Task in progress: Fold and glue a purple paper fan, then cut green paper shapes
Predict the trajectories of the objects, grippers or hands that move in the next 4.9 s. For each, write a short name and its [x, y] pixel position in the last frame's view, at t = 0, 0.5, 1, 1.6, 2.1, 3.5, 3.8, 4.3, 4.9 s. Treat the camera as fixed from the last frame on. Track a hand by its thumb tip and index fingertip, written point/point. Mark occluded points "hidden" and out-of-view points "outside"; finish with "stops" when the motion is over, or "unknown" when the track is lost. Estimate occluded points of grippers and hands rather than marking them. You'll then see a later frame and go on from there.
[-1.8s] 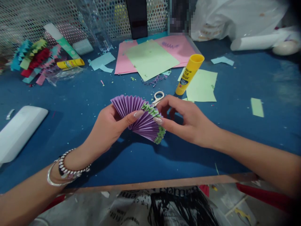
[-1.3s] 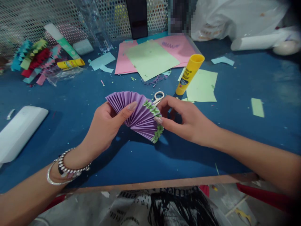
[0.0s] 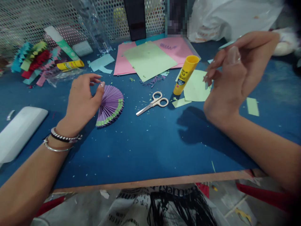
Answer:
light green paper sheet: [197, 86] [191, 93] [190, 88] [206, 54] [149, 109] [149, 123] [146, 134] [147, 135] [144, 142]
left hand: [105, 86]/[102, 78] [102, 83]/[102, 77] [103, 85]/[102, 77] [104, 85]/[105, 77] [121, 94]/[143, 100] [131, 115]/[130, 112] [144, 126]/[137, 124] [143, 125]/[133, 137] [138, 123]/[135, 136]
right hand: [229, 51]/[225, 54] [184, 83]/[194, 69] [190, 79]/[197, 77] [237, 42]/[249, 16] [174, 112]/[164, 120] [157, 110]/[152, 101] [155, 120]/[148, 112] [151, 128]/[155, 128] [147, 138]/[150, 129]

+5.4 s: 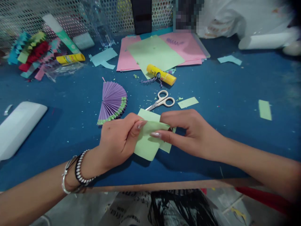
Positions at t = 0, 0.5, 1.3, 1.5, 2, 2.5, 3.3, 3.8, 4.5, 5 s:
light green paper sheet: [150, 141] [155, 142] [158, 118] [159, 118] [158, 119] [160, 120] [157, 121] [143, 130] [142, 134] [142, 134]
white-handled scissors: [159, 102] [159, 102] [159, 102] [159, 102] [159, 102] [159, 102] [159, 102] [159, 102] [172, 103] [178, 98]
left hand: [142, 124]/[144, 129] [144, 122]/[137, 138] [150, 127]/[146, 136] [152, 127]/[146, 136] [152, 128]/[147, 134] [151, 129]/[146, 136] [149, 129]/[139, 142] [155, 130]/[159, 126] [155, 135]/[158, 148] [156, 136]/[159, 147]
right hand: [154, 137]/[173, 141] [157, 124]/[170, 136] [155, 132]/[166, 137] [156, 132]/[159, 136] [158, 133]/[160, 138] [159, 135]/[159, 134] [161, 143]/[165, 147] [163, 124]/[161, 122] [185, 106]/[176, 100] [187, 101]/[178, 97]

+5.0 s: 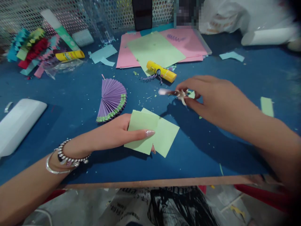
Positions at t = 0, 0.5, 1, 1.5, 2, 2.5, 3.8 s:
light green paper sheet: [141, 131] [141, 134] [142, 133] [141, 133] [141, 134] [143, 137] [142, 139]
white-handled scissors: [178, 94] [180, 126] [178, 127] [177, 127] [176, 127] [175, 129] [169, 131]
left hand: [155, 133]/[159, 144] [152, 138]/[163, 137] [156, 135]/[161, 134] [156, 136]/[159, 137] [156, 137]/[162, 136] [156, 142]/[165, 139] [156, 144]/[163, 145]
right hand: [187, 98]/[179, 94] [191, 146]/[186, 139] [187, 148]/[184, 139] [185, 146]/[186, 139] [189, 146]/[186, 141] [184, 147]/[185, 140] [176, 150]/[184, 142]

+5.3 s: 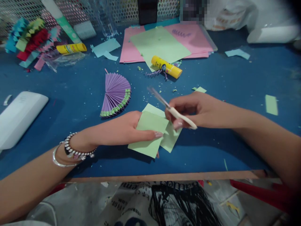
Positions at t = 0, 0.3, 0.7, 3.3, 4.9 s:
light green paper sheet: [149, 132] [153, 129] [160, 93] [161, 89] hidden
white-handled scissors: [173, 111] [176, 95] [209, 60] [201, 69] hidden
left hand: [163, 137]/[164, 141] [167, 133]/[167, 132] [137, 93]/[147, 107] unknown
right hand: [173, 129]/[171, 124] [167, 116]/[167, 109] [183, 84]/[189, 82] [185, 79]/[187, 78] unknown

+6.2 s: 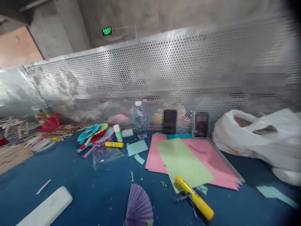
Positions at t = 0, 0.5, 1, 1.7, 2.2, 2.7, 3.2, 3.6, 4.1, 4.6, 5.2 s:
light green paper sheet: outside outside outside outside [191, 224] outside outside outside outside outside outside

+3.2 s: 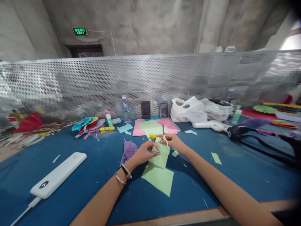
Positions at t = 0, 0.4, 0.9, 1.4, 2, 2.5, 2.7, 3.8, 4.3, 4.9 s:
light green paper sheet: [161, 155] [154, 148] [151, 147] [153, 150] [153, 151] [153, 151] [154, 151] [156, 152] stops
white-handled scissors: [164, 136] [168, 132] [167, 153] [166, 154] stops
left hand: [160, 154]/[160, 150] [154, 150]/[156, 139] [150, 149]/[153, 138] [152, 153]/[155, 140] [152, 153]/[155, 140] [152, 153]/[155, 140] [152, 153]/[155, 140] [155, 155]/[157, 142] stops
right hand: [161, 143]/[157, 136] [166, 135]/[161, 135] [169, 158]/[168, 161] [169, 161]/[167, 163] [168, 161]/[166, 163] [167, 162]/[170, 164] [167, 162]/[171, 163] [167, 163]/[169, 164] stops

